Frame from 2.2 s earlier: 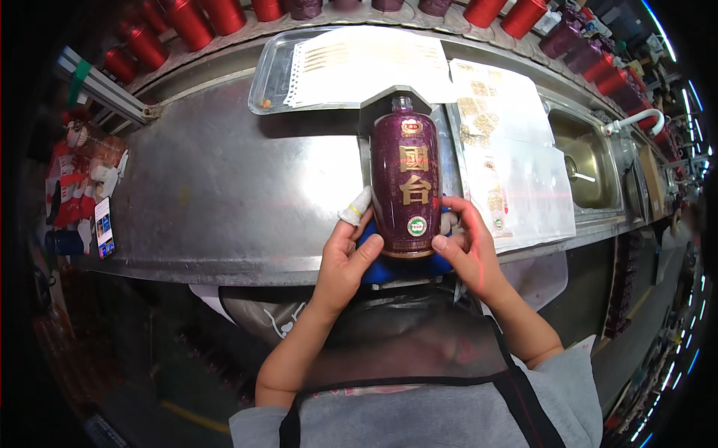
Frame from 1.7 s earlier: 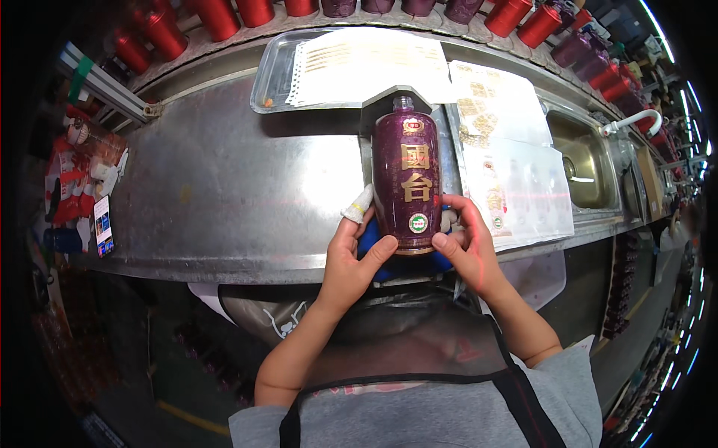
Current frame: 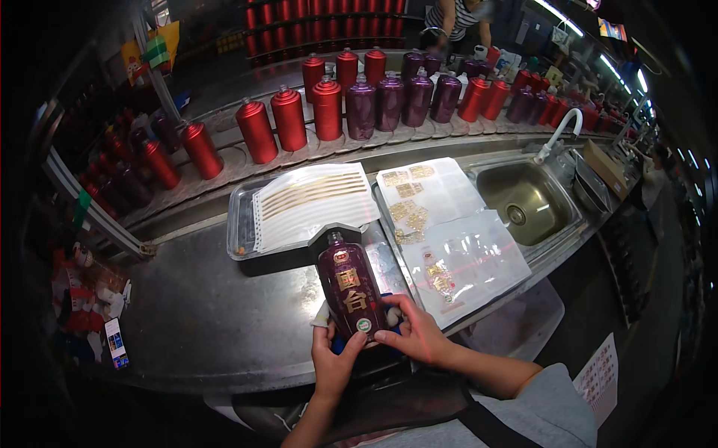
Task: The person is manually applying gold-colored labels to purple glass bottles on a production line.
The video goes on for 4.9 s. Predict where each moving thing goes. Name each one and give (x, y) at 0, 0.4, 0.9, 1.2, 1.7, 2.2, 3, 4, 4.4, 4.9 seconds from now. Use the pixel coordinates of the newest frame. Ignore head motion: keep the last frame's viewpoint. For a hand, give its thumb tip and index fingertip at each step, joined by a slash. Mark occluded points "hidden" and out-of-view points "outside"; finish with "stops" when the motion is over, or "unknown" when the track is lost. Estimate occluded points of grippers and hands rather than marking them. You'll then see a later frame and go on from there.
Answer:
dark blue-gray squeegee: (393, 315) (399, 317) (393, 310) (392, 311) (394, 311) (414, 287) (403, 298) (359, 227) (342, 221) (371, 289)
left hand: (363, 334)/(334, 304) (364, 331)/(336, 302) (362, 325)/(336, 296) (361, 327)/(335, 298) (361, 329)/(334, 302) (364, 331)/(338, 304) (366, 334)/(333, 306) (372, 335)/(331, 303) (368, 336)/(324, 302) (336, 300)/(338, 279)
right hand: (377, 336)/(384, 301) (379, 332)/(387, 297) (375, 326)/(382, 296) (371, 325)/(383, 297) (377, 323)/(383, 300) (413, 280)/(406, 266) (398, 302)/(403, 277) (355, 237)/(353, 220) (339, 230)/(338, 213) (367, 287)/(368, 271)

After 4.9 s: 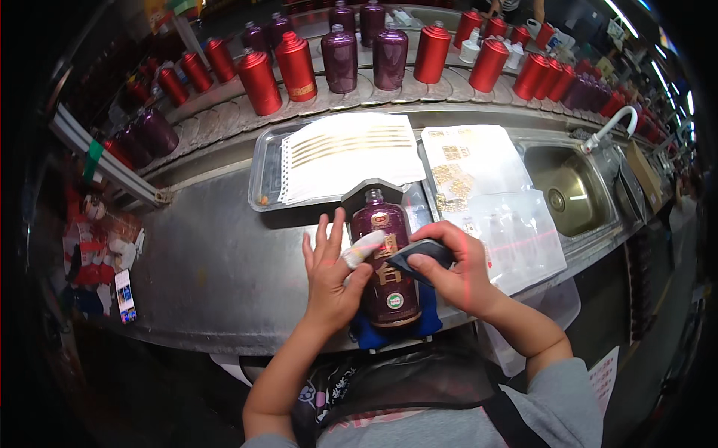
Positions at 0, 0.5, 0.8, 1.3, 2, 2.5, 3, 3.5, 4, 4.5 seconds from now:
purple glass bottle with gold label: (385, 260) (385, 266) (390, 264) (384, 261) (371, 261) (370, 261) (377, 264) (377, 265) (374, 264) (378, 258)
dark blue-gray squeegee: (420, 259) (418, 266) (439, 266) (441, 274) (389, 261) (406, 308) (431, 243) (435, 270) (424, 288) (439, 262)
left hand: (373, 266)/(379, 242) (366, 232)/(373, 216) (379, 249)/(383, 230) (382, 293)/(388, 274) (356, 316)/(362, 292) (364, 269)/(345, 237) (381, 268)/(385, 245) (380, 278)/(385, 259) (370, 301)/(376, 274) (369, 293)/(374, 268)
right hand: (415, 256)/(418, 237) (411, 264)/(416, 248) (430, 262)/(436, 246) (432, 270)/(436, 254) (397, 281)/(384, 280) (397, 303)/(401, 289) (423, 238)/(434, 228) (431, 261)/(439, 250) (417, 283)/(427, 269) (435, 250)/(441, 244)

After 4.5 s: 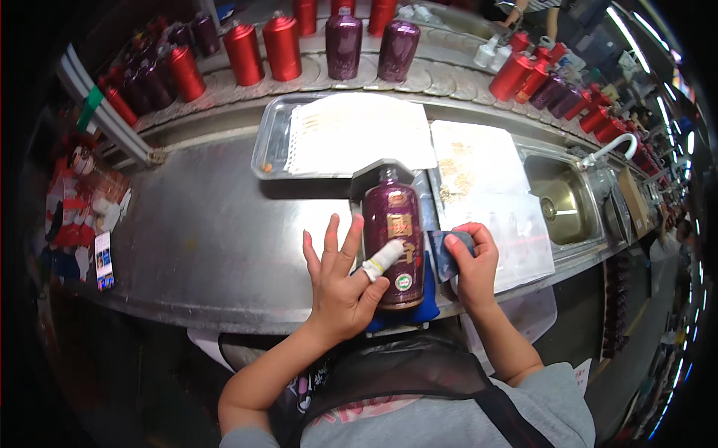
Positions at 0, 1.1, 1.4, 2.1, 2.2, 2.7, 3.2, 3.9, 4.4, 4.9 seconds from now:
dark blue-gray squeegee: (449, 252) (417, 267) (420, 168) (418, 314) (428, 299) (449, 298) (433, 315) stops
left hand: (381, 275)/(387, 250) (374, 204)/(381, 187) (344, 219)/(351, 195) (376, 298)/(355, 257) (382, 298)/(356, 255) (387, 295)/(368, 253) (390, 324)/(392, 305) (381, 313)/(360, 273) (381, 297)/(364, 260) (387, 309)/(392, 289)
right hand: (446, 239)/(452, 234) (404, 267)/(415, 247) (405, 176)/(414, 162) (413, 320)/(423, 302) (425, 298)/(436, 284) (443, 288)/(451, 283) (415, 294)/(422, 290) stops

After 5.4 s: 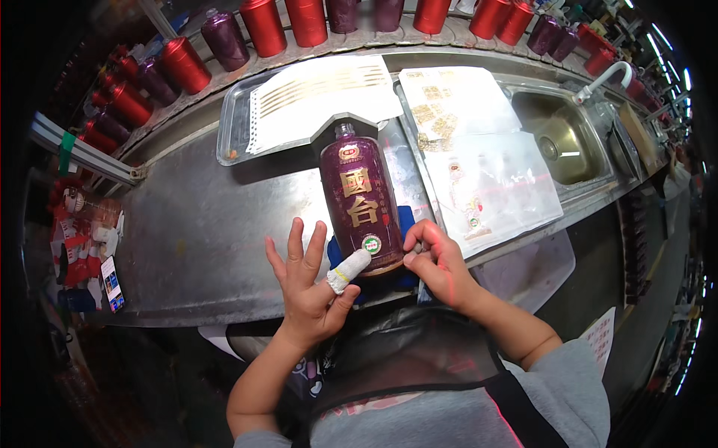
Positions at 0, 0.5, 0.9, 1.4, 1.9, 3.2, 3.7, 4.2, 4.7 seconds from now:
purple glass bottle with gold label: (359, 202) (357, 200) (357, 203) (357, 203) (354, 204) (343, 207) (334, 209) (325, 209) (319, 213)
dark blue-gray squeegee: (424, 280) (418, 278) (417, 272) (415, 275) (414, 281) (400, 275) (394, 279) (386, 277) (378, 279)
left hand: (356, 284)/(357, 263) (385, 286)/(384, 271) (365, 294)/(369, 277) (354, 295)/(349, 272) (362, 256)/(370, 234) (343, 258)/(350, 234) (323, 203)/(330, 186) (306, 177)/(315, 163) (297, 177)/(302, 173)
right hand: (407, 259)/(410, 249) (401, 265)/(402, 255) (403, 264)/(403, 253) (401, 263)/(404, 251) (401, 265)/(402, 254) (388, 266)/(390, 255) (381, 266)/(382, 254) (367, 262)/(371, 252) (360, 265)/(363, 254)

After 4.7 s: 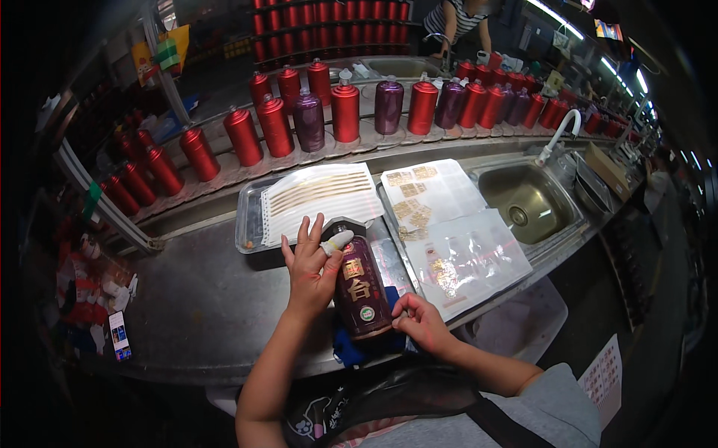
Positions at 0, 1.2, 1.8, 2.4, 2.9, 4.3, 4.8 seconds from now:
purple glass bottle with gold label: (358, 284) (345, 279) (333, 286) (325, 280) (329, 284) (316, 289) (308, 285)
dark blue-gray squeegee: (408, 334) (407, 323) (358, 301) (313, 317) (377, 326) (380, 279) (345, 311)
left hand: (340, 255)/(341, 252) (353, 304)/(358, 285) (322, 270)/(327, 251) (296, 327)/(297, 305) (334, 329)/(311, 296) (264, 250)/(271, 248) (296, 231)/(293, 233)
right hand: (392, 325)/(394, 315) (393, 300)/(392, 301) (355, 308)/(353, 288) (320, 338)/(310, 331) (372, 324)/(378, 311) (381, 268)/(381, 263) (335, 334)/(333, 284)

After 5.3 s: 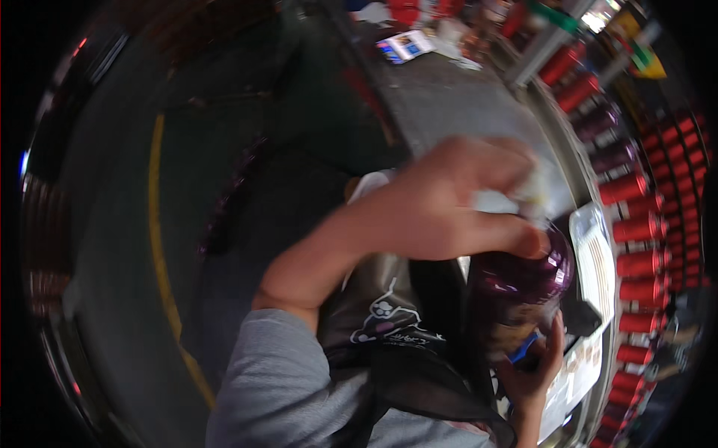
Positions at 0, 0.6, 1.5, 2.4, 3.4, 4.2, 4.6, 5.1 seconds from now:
purple glass bottle with gold label: (518, 291) (221, 266) (218, 265) hidden hidden hidden hidden hidden
dark blue-gray squeegee: (532, 353) (524, 284) (511, 258) (539, 355) (543, 338) hidden hidden (523, 313)
plain purple glass bottle: hidden hidden hidden (616, 177) (633, 224) (557, 295) (541, 299) (542, 267)
left hand: (527, 251)/(524, 220) (208, 262)/(206, 268) (232, 238)/(226, 239) (639, 162)/(630, 139) (651, 180)/(653, 183) (574, 241)/(579, 260) (562, 275)/(562, 270) (564, 262)/(562, 243)
right hand: (503, 353)/(554, 317) (503, 272)/(525, 234) (490, 266)/(505, 236) (540, 346)/(551, 339) (543, 329)/(554, 321) (541, 337)/(535, 312) (506, 326)/(524, 314) (504, 302)/(548, 292)

